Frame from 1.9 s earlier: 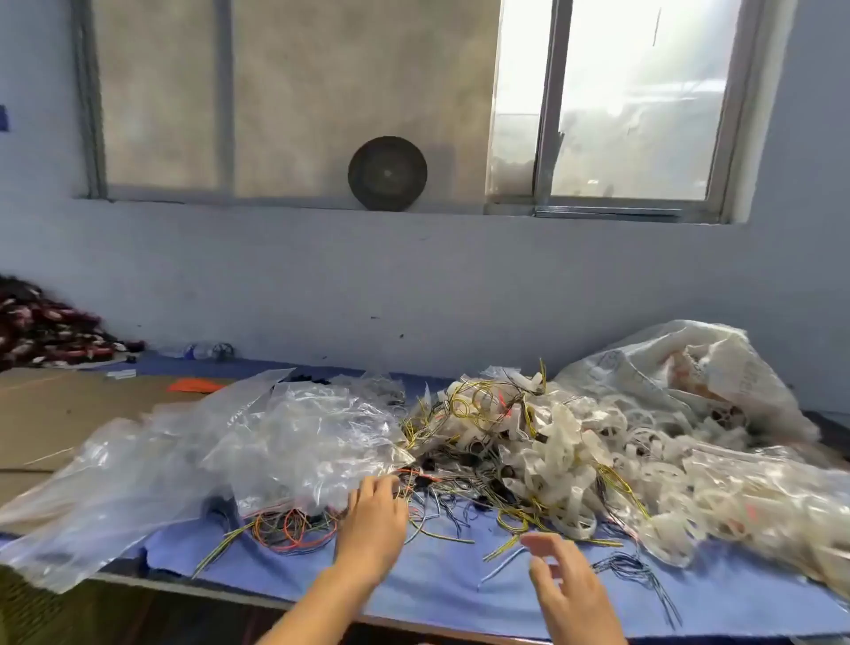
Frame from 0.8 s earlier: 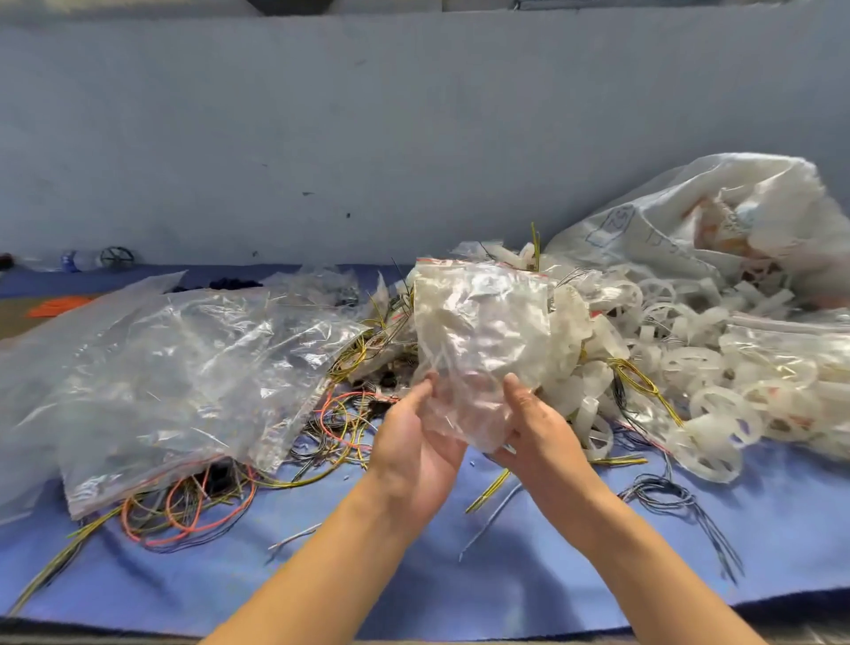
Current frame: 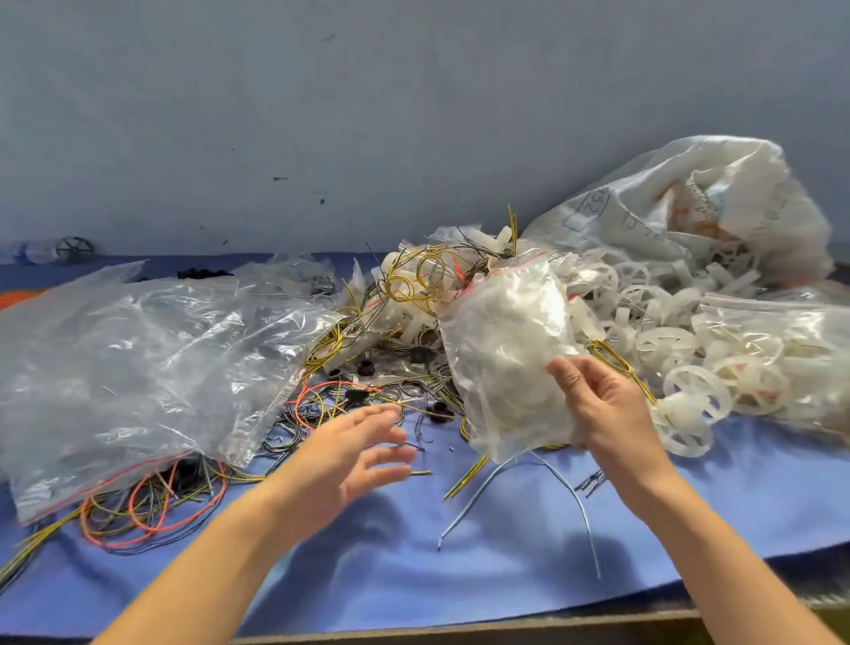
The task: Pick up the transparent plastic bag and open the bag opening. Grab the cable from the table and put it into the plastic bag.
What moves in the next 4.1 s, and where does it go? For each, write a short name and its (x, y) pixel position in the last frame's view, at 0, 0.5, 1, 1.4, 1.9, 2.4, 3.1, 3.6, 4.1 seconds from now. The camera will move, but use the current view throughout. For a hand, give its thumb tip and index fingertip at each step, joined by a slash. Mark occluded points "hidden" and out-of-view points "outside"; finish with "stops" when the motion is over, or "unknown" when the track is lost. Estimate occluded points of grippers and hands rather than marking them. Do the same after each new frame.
clear zip bag with red seal: (511, 356) (492, 372) (486, 375) (488, 378) (458, 461) (450, 449) (457, 471) (472, 489) (472, 489)
left hand: (402, 419)/(407, 415) (436, 436)/(434, 455) (449, 441)/(426, 385) (441, 448)/(430, 441) (466, 550)/(465, 561) (442, 464)/(443, 422) (334, 406)/(341, 394) (406, 367)/(413, 359) (440, 379)/(432, 376)
right hand: (555, 358)/(545, 373) (560, 355)/(541, 367) (547, 368)/(529, 378) (543, 372)/(526, 385) (518, 416)/(519, 434) (453, 419)/(449, 382) (518, 493)/(494, 444) (481, 411)/(459, 400) (488, 387)/(471, 373)

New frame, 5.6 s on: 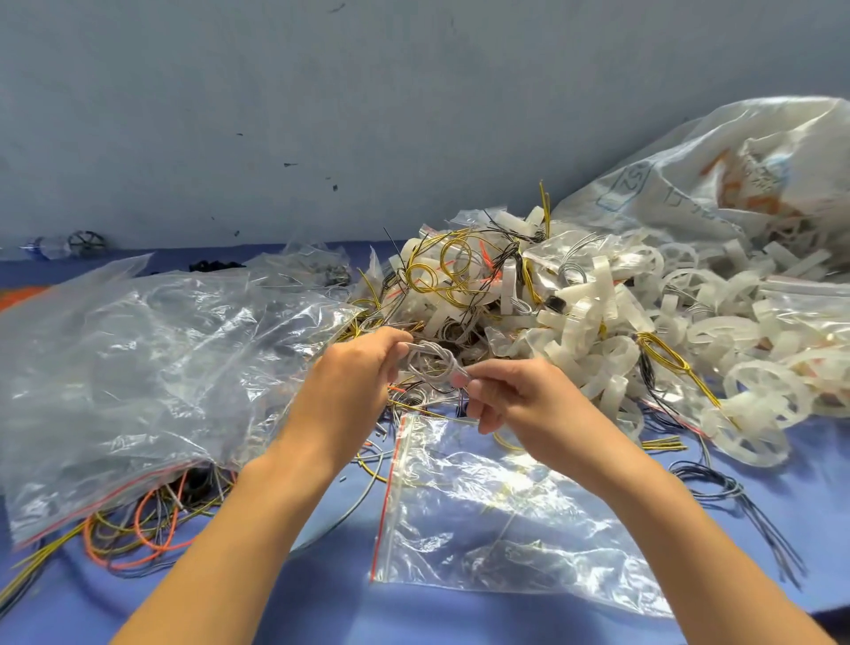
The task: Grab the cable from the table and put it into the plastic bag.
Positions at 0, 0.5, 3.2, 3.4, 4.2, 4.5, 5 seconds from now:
clear zip bag with red seal: (511, 512) (511, 512) (461, 529) (471, 511) (476, 513) (487, 515) (487, 515)
coiled white cable: (432, 363) (444, 370) hidden hidden hidden hidden (537, 498)
coiled yellow cable: (351, 330) (351, 330) (351, 330) (351, 330) (351, 330) (345, 337) (408, 302)
left hand: (399, 340)/(412, 339) (440, 354)/(470, 353) unknown
right hand: (473, 384)/(455, 393) (440, 368)/(426, 353) (476, 396)/(451, 382) (490, 428)/(470, 418) (476, 424)/(455, 420) (480, 402)/(452, 396) (486, 341)/(504, 278)

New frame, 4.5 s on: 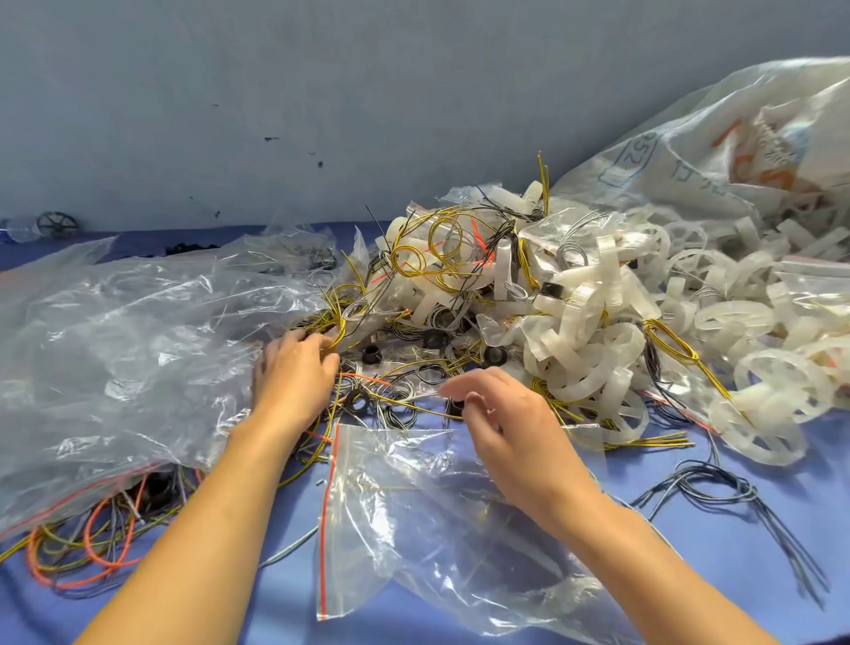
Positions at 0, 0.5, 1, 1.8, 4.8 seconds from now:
clear zip bag with red seal: (458, 525) (458, 525) (458, 525) (458, 525) (411, 485)
coiled yellow cable: (323, 326) (380, 288) (439, 390) (461, 315) (528, 510)
left hand: (331, 351)/(325, 339) (349, 258)/(357, 254) (395, 354)/(419, 327) (431, 329)/(454, 339) (269, 390)/(298, 371)
right hand: (470, 397)/(438, 391) (474, 332)/(495, 260) (462, 364)/(437, 364) (459, 365)/(421, 353) (663, 482)/(640, 481)

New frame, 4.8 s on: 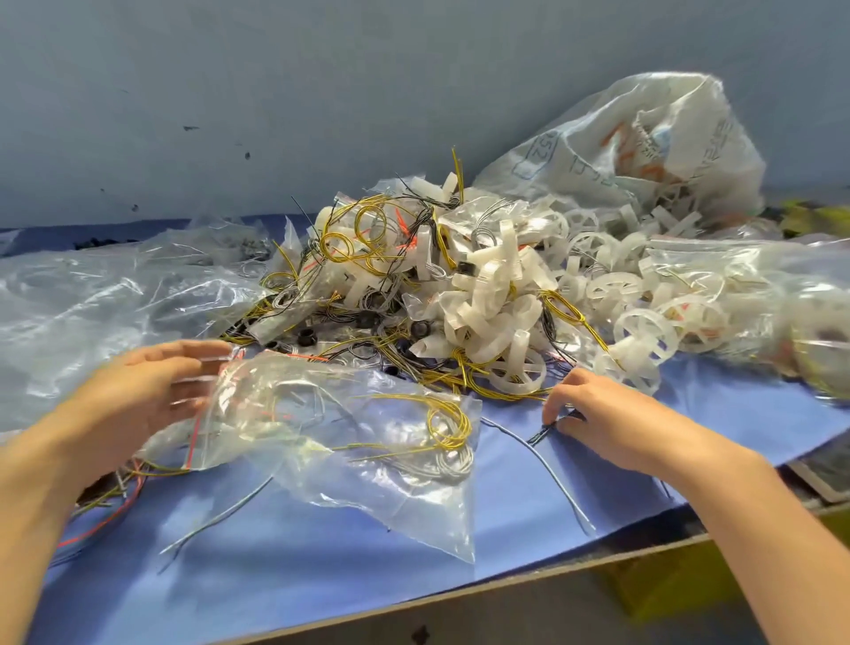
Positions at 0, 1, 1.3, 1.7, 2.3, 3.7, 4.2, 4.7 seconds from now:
clear zip bag with red seal: (345, 446) (376, 460) (376, 460) (376, 460) (376, 460) (326, 486) (318, 502) (350, 492)
coiled black cable: (578, 419) (360, 315) (332, 322) (339, 341) (335, 316) hidden hidden hidden
left hand: (202, 370)/(231, 351) (321, 308)/(342, 328) (290, 310)/(316, 329) (276, 306)/(308, 322) (317, 331)/(345, 348) unknown
right hand: (555, 420)/(538, 421) (376, 331)/(373, 296) (373, 363)/(351, 367) (346, 368)/(322, 373) (306, 342)/(319, 365) (221, 444)/(188, 441) (293, 395)/(238, 378) (372, 403)/(355, 403)

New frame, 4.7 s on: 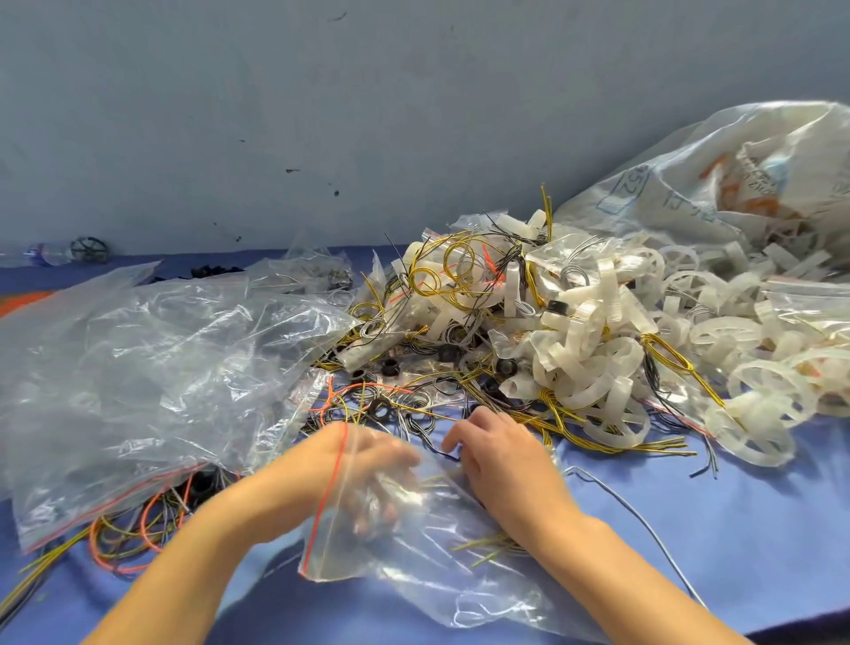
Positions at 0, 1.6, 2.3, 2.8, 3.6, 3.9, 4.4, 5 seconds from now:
clear zip bag with red seal: (445, 539) (487, 531) (487, 537) (471, 535) (460, 513) (460, 525) (453, 537) (453, 537)
small black ring: hidden (347, 367) (340, 500) hidden hidden hidden hidden hidden
left hand: (422, 459)/(426, 473) (353, 362)/(360, 355) (344, 486)/(358, 496) unknown
right hand: (460, 442)/(442, 441) (546, 335)/(519, 332) (376, 461)/(357, 470) (354, 477)/(330, 472) (455, 461)/(425, 440) (462, 457)/(432, 438) (468, 419)/(438, 409) (490, 385)/(460, 376)

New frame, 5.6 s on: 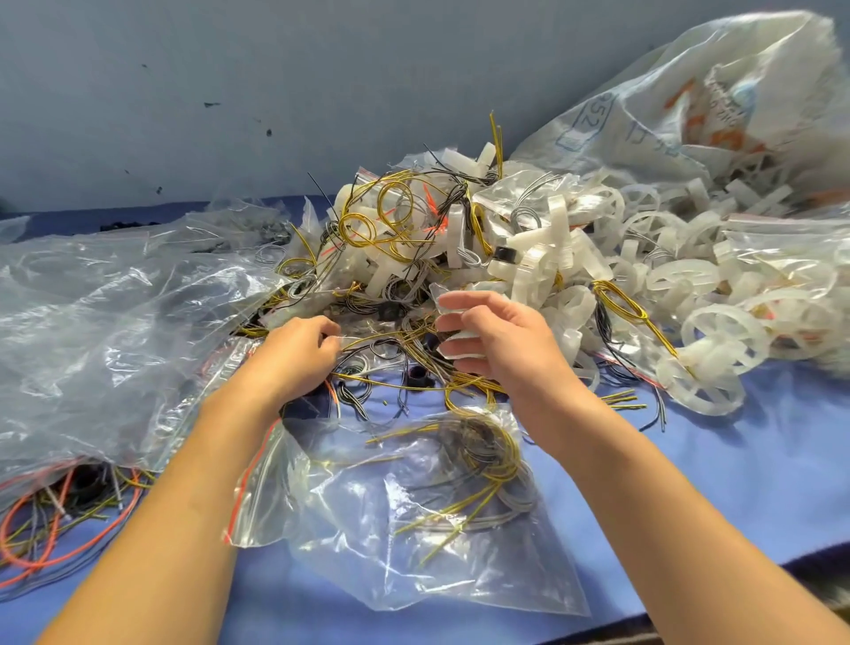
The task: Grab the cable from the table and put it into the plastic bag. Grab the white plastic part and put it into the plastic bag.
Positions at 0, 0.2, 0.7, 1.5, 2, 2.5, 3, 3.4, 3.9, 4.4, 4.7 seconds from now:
small clear packet of parts: hidden hidden (294, 301) (332, 343) (347, 337) (347, 340) (347, 336) (366, 303) (365, 326) (353, 324) (347, 325)
left hand: (333, 333)/(336, 326) (314, 325)/(309, 313) (304, 328)/(298, 321) (291, 320)/(296, 305) (295, 318)/(331, 352) (341, 346)/(361, 341) (326, 301)/(349, 301) (347, 329)/(364, 321) (340, 322)/(347, 331) (286, 318)/(305, 275) (338, 340)/(336, 289)
right hand: (465, 315)/(435, 301) (469, 315)/(440, 301) (466, 325)/(434, 315) (338, 343)/(332, 340) (368, 324)/(359, 328) (369, 325)/(359, 331) (380, 306)/(370, 308) (365, 339)/(350, 337) (377, 343)/(366, 324) (371, 353)/(377, 279) (376, 335)/(405, 249)

